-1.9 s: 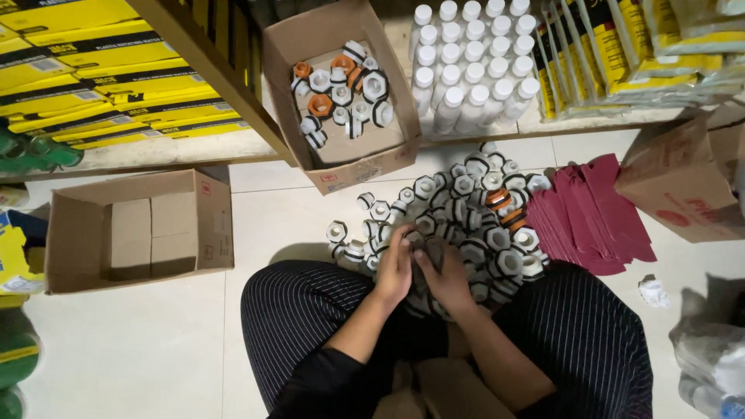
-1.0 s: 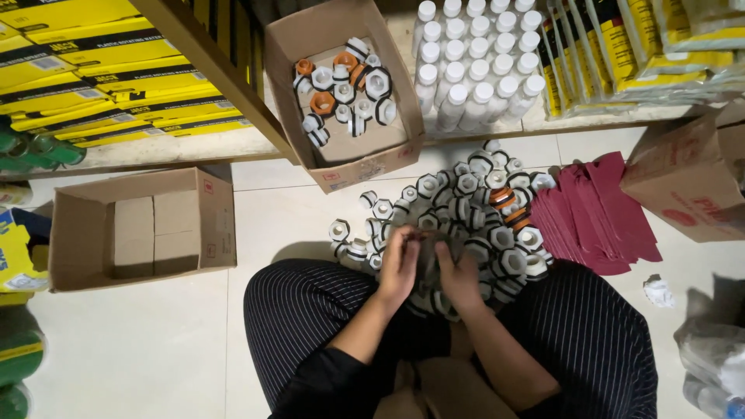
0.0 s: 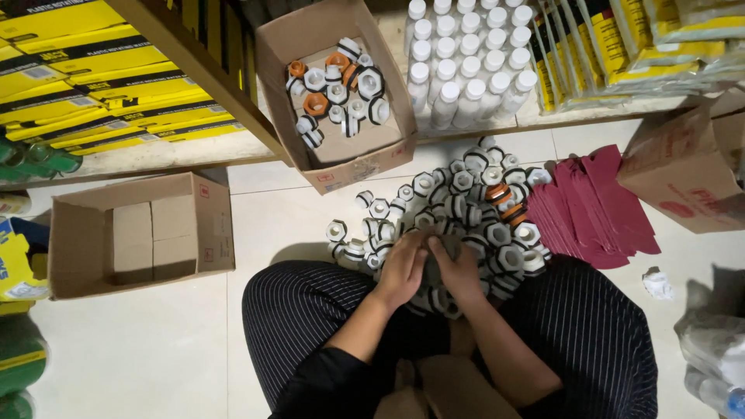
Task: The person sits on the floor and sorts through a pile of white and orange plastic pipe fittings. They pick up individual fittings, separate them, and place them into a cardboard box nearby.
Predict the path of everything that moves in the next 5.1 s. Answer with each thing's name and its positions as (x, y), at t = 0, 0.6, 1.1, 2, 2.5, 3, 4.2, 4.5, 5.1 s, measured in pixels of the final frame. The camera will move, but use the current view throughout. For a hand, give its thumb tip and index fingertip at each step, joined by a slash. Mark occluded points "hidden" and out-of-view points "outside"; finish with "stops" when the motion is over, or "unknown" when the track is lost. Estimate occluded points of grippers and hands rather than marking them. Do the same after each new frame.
grey wiping cloth: (435, 258) (431, 257) (447, 250) (425, 268) (433, 261) (439, 262) (434, 260) stops
small orange pipe fitting: (415, 236) (411, 239) (339, 116) (346, 98) stops
white pipe fitting with black ring: (364, 199) (364, 199) (364, 199) (371, 204) (413, 251) (430, 243) (417, 238) stops
left hand: (425, 243)/(434, 226) (405, 227)/(425, 225) (319, 146)/(342, 128) (385, 223)/(376, 208) (412, 259)/(421, 242) (426, 262)/(433, 257) (420, 254)/(420, 248) (421, 249)/(419, 242) (422, 244)/(422, 237)
right hand: (436, 236)/(433, 242) (430, 258)/(416, 239) (437, 244)/(432, 232) (414, 270)/(407, 256) (424, 253)/(425, 241) (435, 217)/(459, 233) (438, 214)/(459, 228) (434, 231)/(433, 224) (439, 238)/(430, 245)

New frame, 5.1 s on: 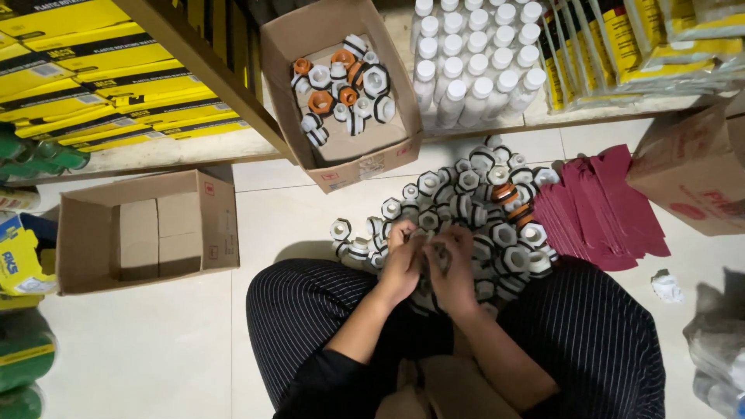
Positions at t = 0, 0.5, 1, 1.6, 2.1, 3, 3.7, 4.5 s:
white pipe fitting with black ring: (417, 239) (431, 245) (418, 240) (422, 241) (419, 238) (421, 240) (385, 151) (345, 58)
white pipe fitting with black ring: (340, 228) (340, 228) (340, 228) (340, 228) (340, 228) (340, 228) (349, 222) (359, 216)
left hand: (425, 245)/(425, 237) (442, 264)/(441, 264) (433, 255)/(424, 254) (436, 258)/(429, 265) (426, 251)/(428, 261) (426, 253)/(422, 265) (379, 156)/(376, 154) (368, 219)/(352, 216)
right hand: (442, 239)/(433, 246) (443, 223)/(450, 227) (432, 233)/(460, 245) (431, 226)/(455, 234) (431, 226)/(458, 238) (438, 230)/(463, 249) (444, 235)/(435, 240) (446, 227)/(444, 238)

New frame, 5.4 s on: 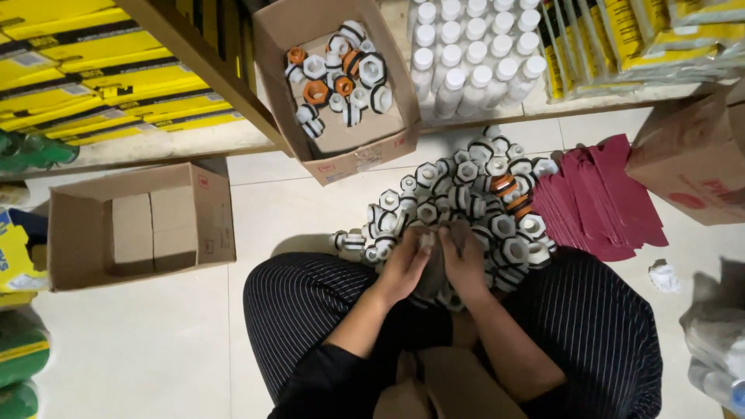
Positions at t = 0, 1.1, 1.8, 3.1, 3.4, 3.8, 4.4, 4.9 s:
left hand: (427, 242)/(430, 230) (417, 231)/(424, 228) (424, 241)/(429, 226) (411, 235)/(419, 221) (416, 245)/(422, 222) (415, 227)/(423, 216) (410, 237)/(419, 222) (408, 242)/(414, 222)
right hand: (445, 222)/(442, 227) (441, 207)/(455, 224) (432, 236)/(440, 226) (421, 234)/(439, 231) (422, 229)/(439, 229) (421, 234)/(438, 230) (419, 232)/(433, 224) (413, 233)/(433, 223)

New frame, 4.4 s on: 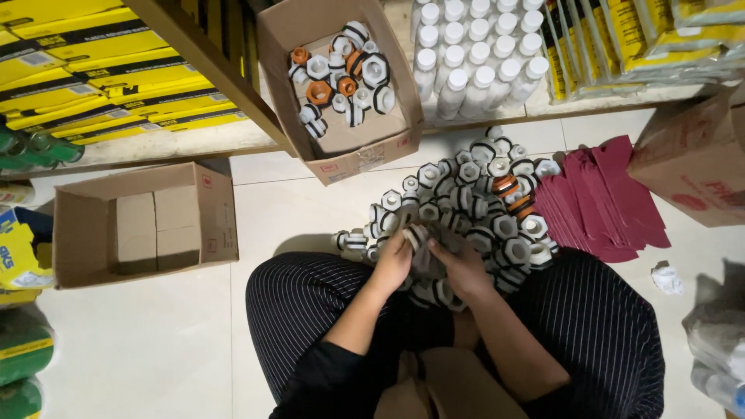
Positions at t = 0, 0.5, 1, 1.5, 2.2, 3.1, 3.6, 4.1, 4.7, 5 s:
grey wiping cloth: (434, 250) (431, 253) (431, 252) (431, 251) (432, 251) (438, 231) (424, 244) (438, 239) (465, 217) (460, 219)
white pipe fitting with black ring: (414, 236) (412, 239) (417, 234) (416, 235) (417, 232) (410, 233) (401, 231) (324, 68) (297, 76) (297, 76)
left hand: (411, 236)/(420, 221) (409, 241)/(414, 220) (411, 241)/(409, 225) (413, 245)/(415, 223) (416, 235)/(424, 228) (416, 238)/(415, 218) (404, 234)/(411, 234) (357, 141)/(369, 143) (398, 228)/(379, 208) (401, 217)/(388, 209)
right hand: (419, 230)/(433, 223) (414, 231)/(433, 222) (418, 236)/(420, 226) (415, 240)/(434, 227) (416, 230)/(445, 227) (429, 240)/(451, 210) (428, 248)/(413, 227) (441, 238)/(443, 223) (461, 215)/(484, 207) (469, 198)/(483, 205)

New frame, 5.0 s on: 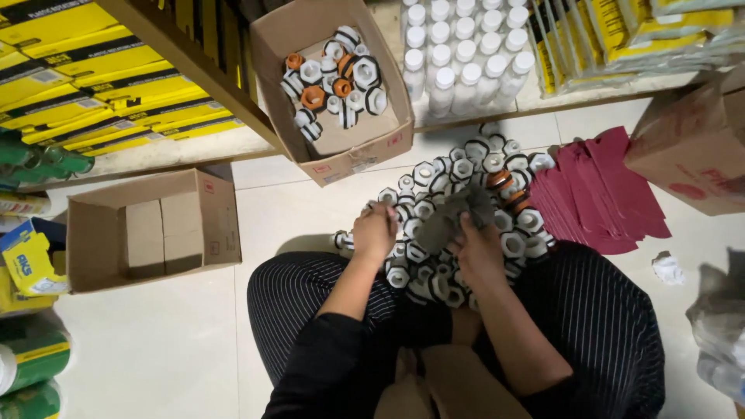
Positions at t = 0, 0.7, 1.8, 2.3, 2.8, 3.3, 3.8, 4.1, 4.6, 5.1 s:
grey wiping cloth: (452, 219) (416, 245) (424, 243) (441, 243) (456, 237) (402, 247) (430, 248) (432, 248) (429, 222) (425, 228)
white pipe fitting with two black rings: (385, 214) (401, 239) (400, 237) (390, 241) (375, 235) hidden hidden hidden (407, 234) (410, 246)
left hand: (398, 219)/(386, 211) (401, 226)/(407, 216) (386, 221)/(403, 223) (361, 223)/(396, 225) (361, 216)/(388, 234) (395, 225)/(408, 247) (428, 243)/(429, 260) (427, 245)/(424, 260) (404, 217)/(419, 245) (413, 235)/(419, 259)
right hand: (458, 198)/(475, 204) (398, 253)/(416, 226) (436, 225)/(421, 230) (467, 219)/(458, 216) (487, 227)/(485, 213) (403, 257)/(408, 226) (444, 216)/(442, 246) (449, 225)/(437, 239) (428, 231)/(436, 238) (418, 232)/(426, 245)

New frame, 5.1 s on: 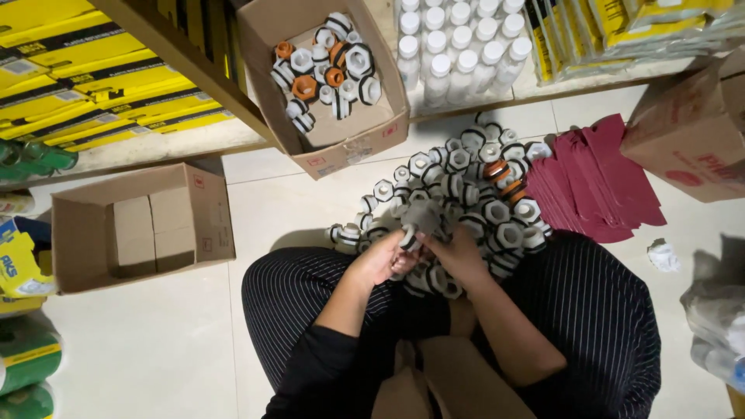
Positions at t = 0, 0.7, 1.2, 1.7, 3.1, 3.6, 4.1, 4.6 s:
grey wiping cloth: (425, 219) (413, 236) (406, 255) (438, 233) (431, 228) (439, 224) (441, 229) (440, 235)
white pipe fitting with two black rings: (410, 237) (397, 226) (406, 232) (415, 237) (414, 234) (410, 224) (415, 227) (415, 228)
left hand: (412, 227)/(419, 251) (408, 217)/(412, 208) (411, 227)/(420, 226) (420, 233)/(422, 219) (411, 236)/(419, 208) (405, 223)/(407, 204) (410, 222)/(414, 200) (413, 222)/(415, 196)
right hand: (418, 224)/(426, 236) (427, 258)/(421, 204) (418, 257)/(395, 221) (435, 231)/(436, 209) (416, 216)/(437, 215) (415, 218)/(427, 207) (428, 212)/(442, 218) (429, 209)/(440, 216)

